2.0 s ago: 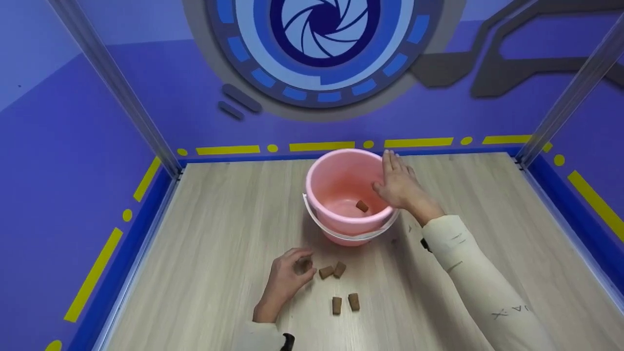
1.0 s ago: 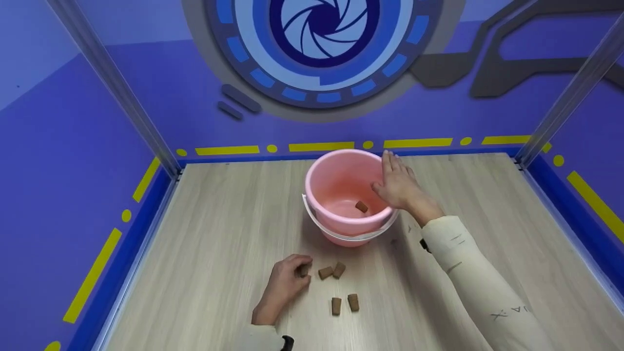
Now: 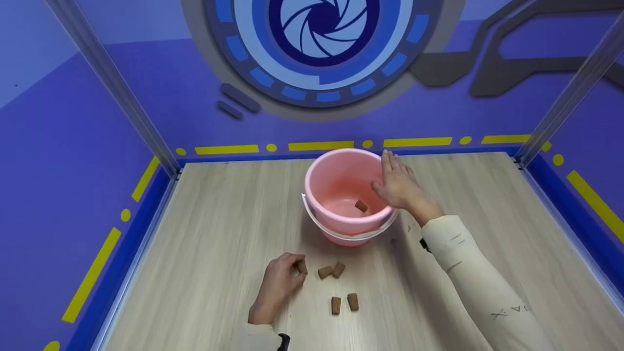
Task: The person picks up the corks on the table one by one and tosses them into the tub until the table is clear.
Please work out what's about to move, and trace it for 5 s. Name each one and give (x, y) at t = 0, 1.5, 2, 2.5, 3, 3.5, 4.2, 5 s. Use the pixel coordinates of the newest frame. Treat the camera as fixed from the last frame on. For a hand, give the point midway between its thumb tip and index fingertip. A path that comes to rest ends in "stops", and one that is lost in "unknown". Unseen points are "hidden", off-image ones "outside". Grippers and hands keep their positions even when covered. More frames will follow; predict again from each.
brown cork: (301, 267) (308, 262) (311, 258) (313, 252) (315, 246) (320, 239) (322, 229) (323, 217)
left hand: (307, 268) (313, 265) (316, 261) (320, 255) (321, 248) (325, 242) (328, 232) (328, 220)

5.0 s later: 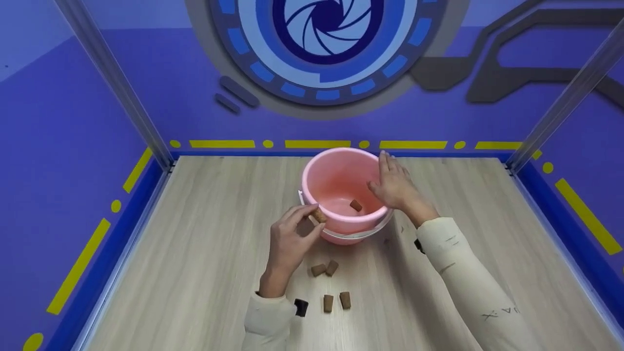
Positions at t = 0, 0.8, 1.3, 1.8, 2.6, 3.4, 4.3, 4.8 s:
brown cork: (320, 215) (320, 208) (324, 204) (326, 200) (326, 199) (349, 202) stops
left hand: (325, 218) (325, 210) (328, 206) (330, 202) (331, 201) (331, 202) (322, 211) (317, 218)

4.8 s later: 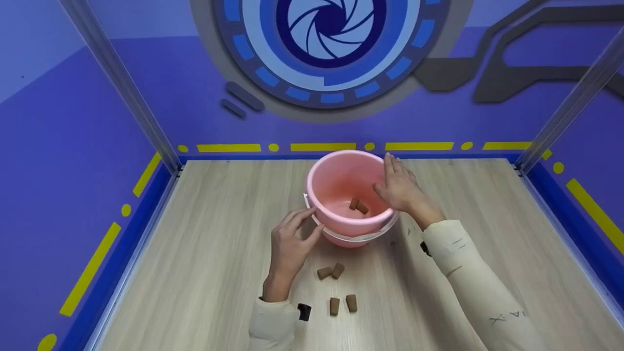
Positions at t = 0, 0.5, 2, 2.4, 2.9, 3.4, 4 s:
left hand: (323, 220) (322, 226) (322, 244) (323, 249) (324, 252) (325, 256) (325, 258)

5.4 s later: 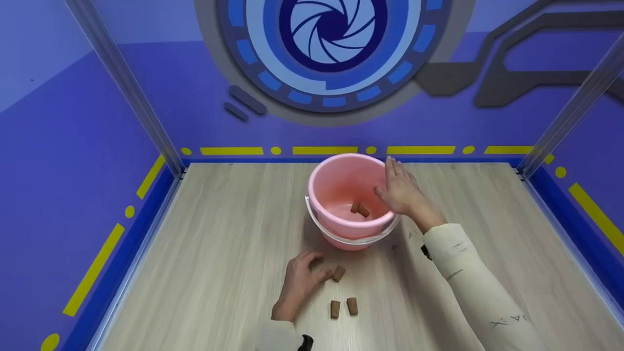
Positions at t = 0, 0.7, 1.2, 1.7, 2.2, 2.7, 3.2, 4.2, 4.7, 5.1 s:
brown cork: (327, 275) (327, 275) (325, 274) (323, 274) (324, 274) (324, 272) (325, 268) (323, 251) (323, 243) (326, 237)
left hand: (330, 267) (331, 270) (331, 273) (329, 277) (329, 276) (330, 275) (330, 271) (329, 254) (330, 246) (332, 241)

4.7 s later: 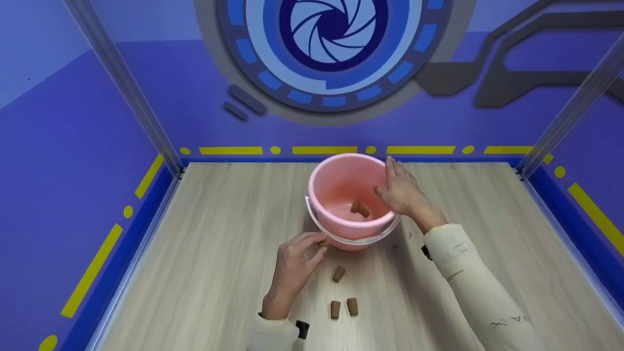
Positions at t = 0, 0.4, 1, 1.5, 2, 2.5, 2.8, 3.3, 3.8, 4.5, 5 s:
brown cork: (324, 243) (327, 237) (329, 231) (330, 222) (333, 216) (333, 211) (335, 209) (336, 207) (336, 206) (339, 214) (355, 219)
left hand: (331, 246) (332, 241) (335, 234) (336, 225) (339, 219) (339, 214) (340, 212) stops

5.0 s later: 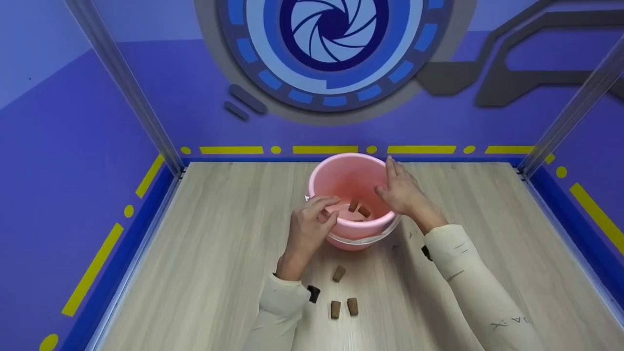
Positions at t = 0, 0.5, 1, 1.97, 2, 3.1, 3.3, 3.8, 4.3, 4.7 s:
left hand: (342, 209) (343, 211) (342, 216) (336, 231) (335, 232) (336, 250) (336, 253) (338, 259) (338, 263) (341, 266)

